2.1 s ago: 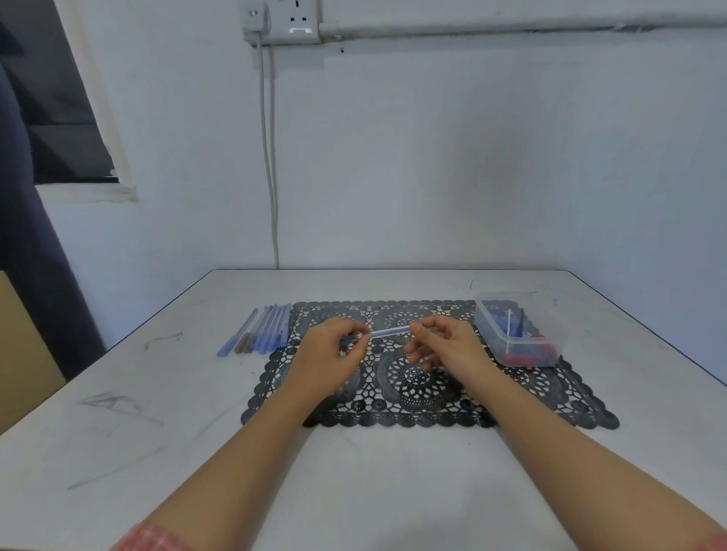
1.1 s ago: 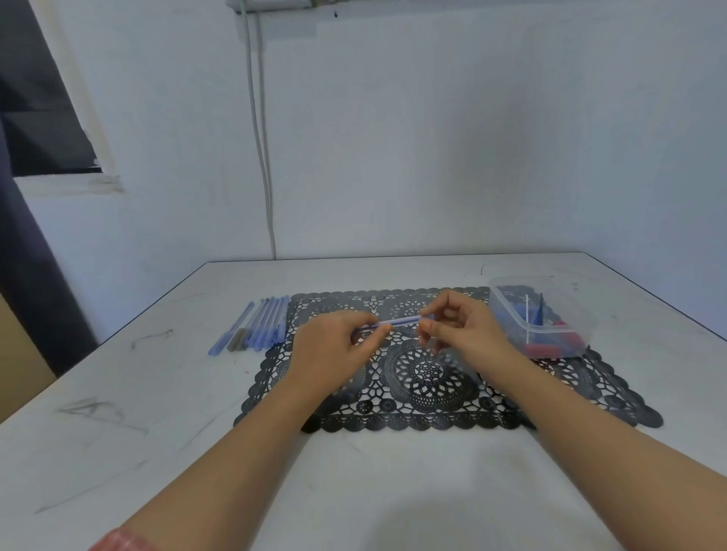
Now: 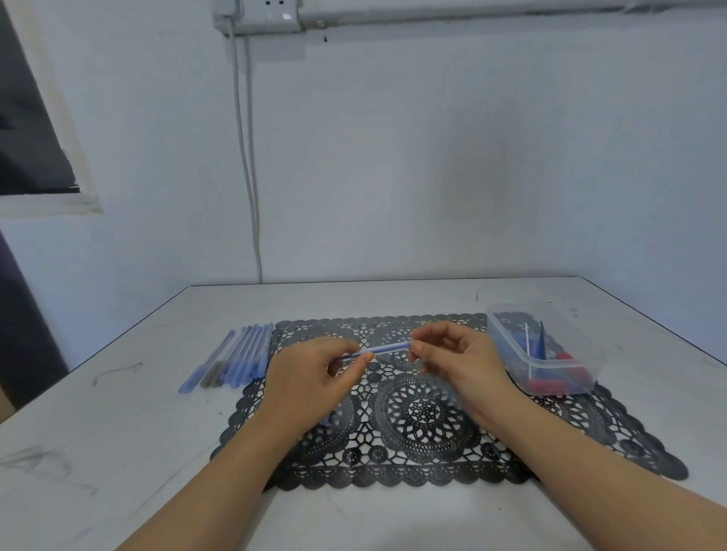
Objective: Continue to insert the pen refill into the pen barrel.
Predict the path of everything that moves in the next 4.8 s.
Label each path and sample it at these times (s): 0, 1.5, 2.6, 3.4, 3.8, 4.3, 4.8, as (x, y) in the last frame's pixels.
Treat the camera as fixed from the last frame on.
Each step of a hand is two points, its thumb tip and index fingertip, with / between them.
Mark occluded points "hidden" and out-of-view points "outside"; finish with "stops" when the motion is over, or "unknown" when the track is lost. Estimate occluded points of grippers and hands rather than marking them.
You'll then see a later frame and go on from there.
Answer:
translucent blue pen barrel: (370, 351) (367, 347) (363, 356) (358, 346) (350, 339) stops
left hand: (371, 351)/(369, 350) (363, 348)/(356, 352) (366, 356)/(355, 358) (360, 348)/(355, 343) (349, 340)/(343, 340) stops
right hand: (411, 351)/(411, 337) (418, 345)/(412, 336) (408, 352)/(398, 358) (407, 339)/(399, 311) (443, 344)/(419, 309) (400, 370)/(406, 374) (400, 386)/(391, 377)

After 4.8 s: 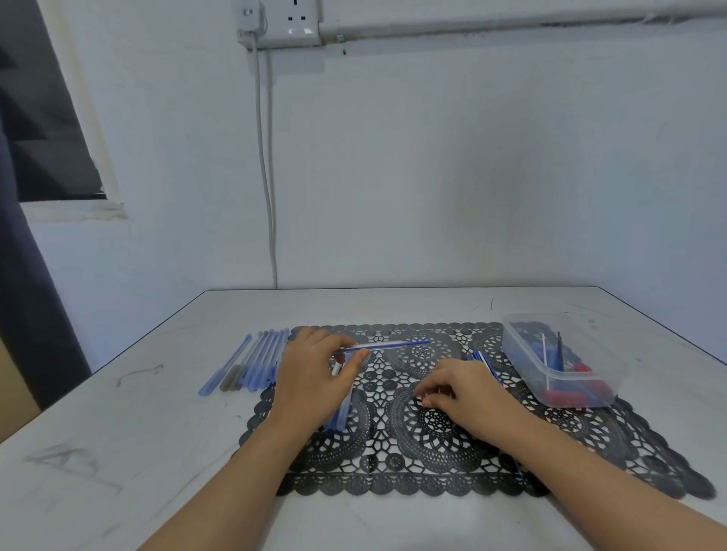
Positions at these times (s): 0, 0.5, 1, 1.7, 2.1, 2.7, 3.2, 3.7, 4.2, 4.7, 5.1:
blue ink refill: (402, 343) (405, 346) (394, 354) (405, 357) (437, 346) (485, 395) (489, 400) (491, 402) hidden hidden hidden
left hand: (367, 348)/(360, 348) (371, 351)/(363, 348) (380, 356)/(372, 353) (377, 356)/(368, 352) stops
right hand: (416, 394)/(407, 385) (448, 357)/(429, 334) (424, 375)/(398, 337) (442, 370)/(429, 358) (489, 364)/(460, 344) (478, 369)/(465, 380) (496, 371)/(467, 374) (504, 381)/(482, 389) (532, 305)/(512, 305) (552, 349)/(567, 367) (548, 350)/(563, 366)

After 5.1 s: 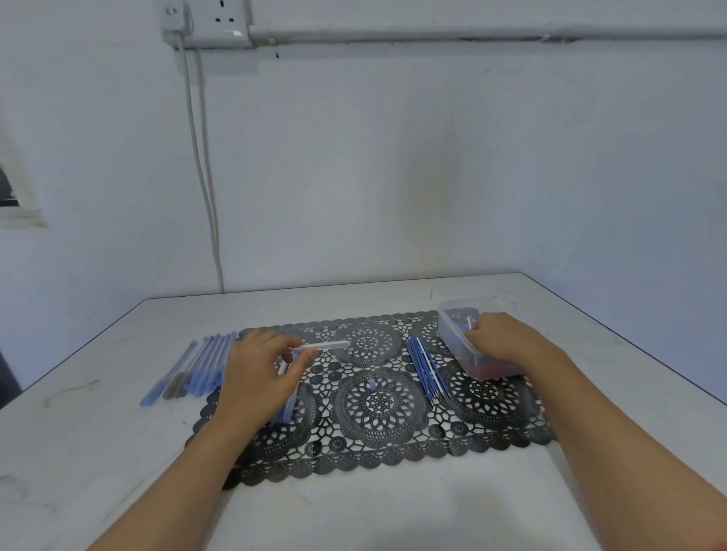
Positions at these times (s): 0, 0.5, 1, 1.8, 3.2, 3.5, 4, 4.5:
white pen refill: (470, 325) (467, 324) (465, 324) (447, 292) (350, 337) (352, 337) (365, 339) (344, 348)
right hand: (472, 331)/(483, 344) (473, 330)/(477, 345) (474, 338)/(480, 344) (450, 300)/(436, 287) (407, 357)/(357, 329) (406, 357)/(359, 327) (379, 335)/(395, 330) (391, 356)/(359, 334)

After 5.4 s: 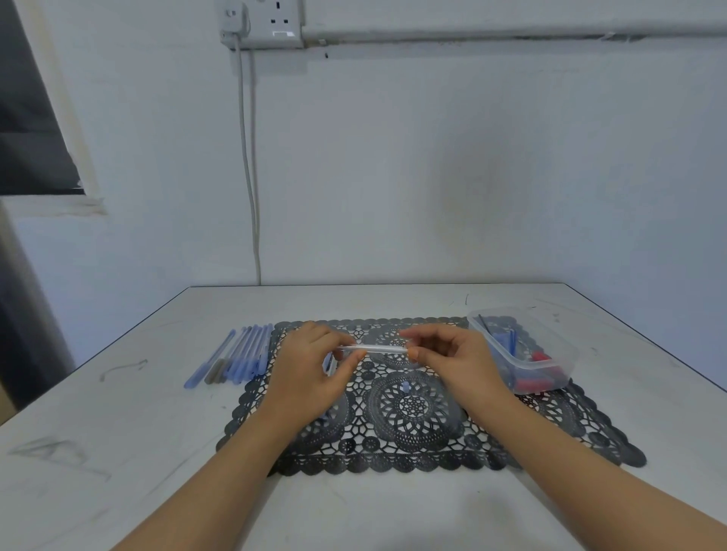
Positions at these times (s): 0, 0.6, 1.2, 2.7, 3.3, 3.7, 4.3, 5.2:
translucent blue pen barrel: (361, 348) (349, 344) (348, 344) (368, 347) (362, 348) (363, 348) (363, 347) (232, 317)
small blue pen tip cap: (406, 387) (403, 382) (406, 352) (418, 345) (412, 346) (411, 347) (411, 345) hidden
left hand: (363, 351)/(358, 346) (357, 347)/(351, 343) (355, 345)/(349, 343) (368, 349)/(364, 345) (366, 349)/(363, 346) (367, 349)/(363, 345) (367, 349)/(363, 345) (225, 324)/(230, 307)
right hand: (408, 354)/(401, 335) (395, 385)/(392, 375) (405, 357)/(400, 349) (417, 329)/(405, 356) (410, 338)/(406, 355) (411, 340)/(408, 361) (410, 340)/(407, 356) (370, 418)/(366, 365)

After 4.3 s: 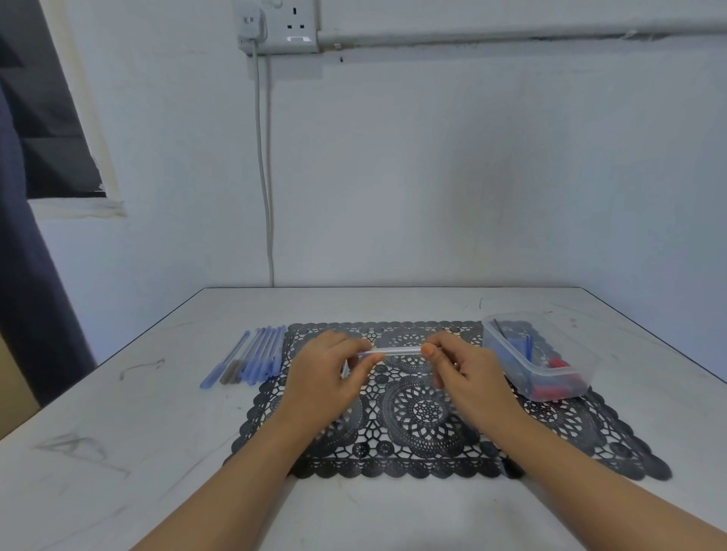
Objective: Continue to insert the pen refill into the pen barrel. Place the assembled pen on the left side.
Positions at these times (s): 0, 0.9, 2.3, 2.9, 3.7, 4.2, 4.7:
translucent blue pen barrel: (379, 351) (249, 318) (222, 359) (223, 357) (216, 364) stops
translucent blue pen with dark refill: hidden (342, 385) (342, 385) (341, 384) (371, 380) (369, 334) (383, 361)
left hand: (382, 352)/(377, 348) (240, 325)/(245, 308) (211, 362)/(219, 353) (207, 363)/(217, 352) (309, 325)/(313, 325) (361, 344)/(362, 345) (392, 356)/(377, 358)
right hand: (425, 344)/(422, 360) (384, 422)/(380, 368) (381, 398)/(378, 369) (343, 357)/(352, 352) (357, 334)/(355, 330) (382, 315)/(384, 310) (406, 357)/(401, 353)

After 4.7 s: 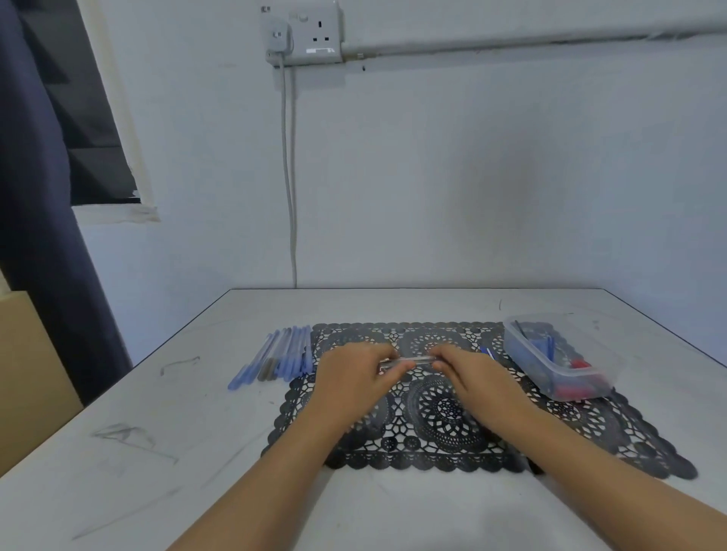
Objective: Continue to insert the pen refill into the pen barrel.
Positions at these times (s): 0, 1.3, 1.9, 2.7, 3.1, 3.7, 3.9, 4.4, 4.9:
translucent blue pen with dark refill: (409, 360) (420, 363) (423, 365) (409, 363) (406, 360) (406, 361) (406, 361) (406, 361) (394, 353)
left hand: (418, 355)/(403, 357) (418, 359)/(409, 372) (425, 362)/(419, 366) (410, 359)/(401, 368) (409, 355)/(396, 365) (408, 358)/(397, 364) (408, 359)/(396, 365) (413, 359)/(399, 366) (396, 348)/(386, 358)
right hand: (431, 356)/(425, 353) (443, 363)/(437, 358) (447, 363)/(433, 350) (446, 370)/(429, 350) (453, 371)/(433, 348) (447, 363)/(432, 358) (449, 364)/(432, 357) (451, 366)/(428, 359) (465, 346)/(451, 325)

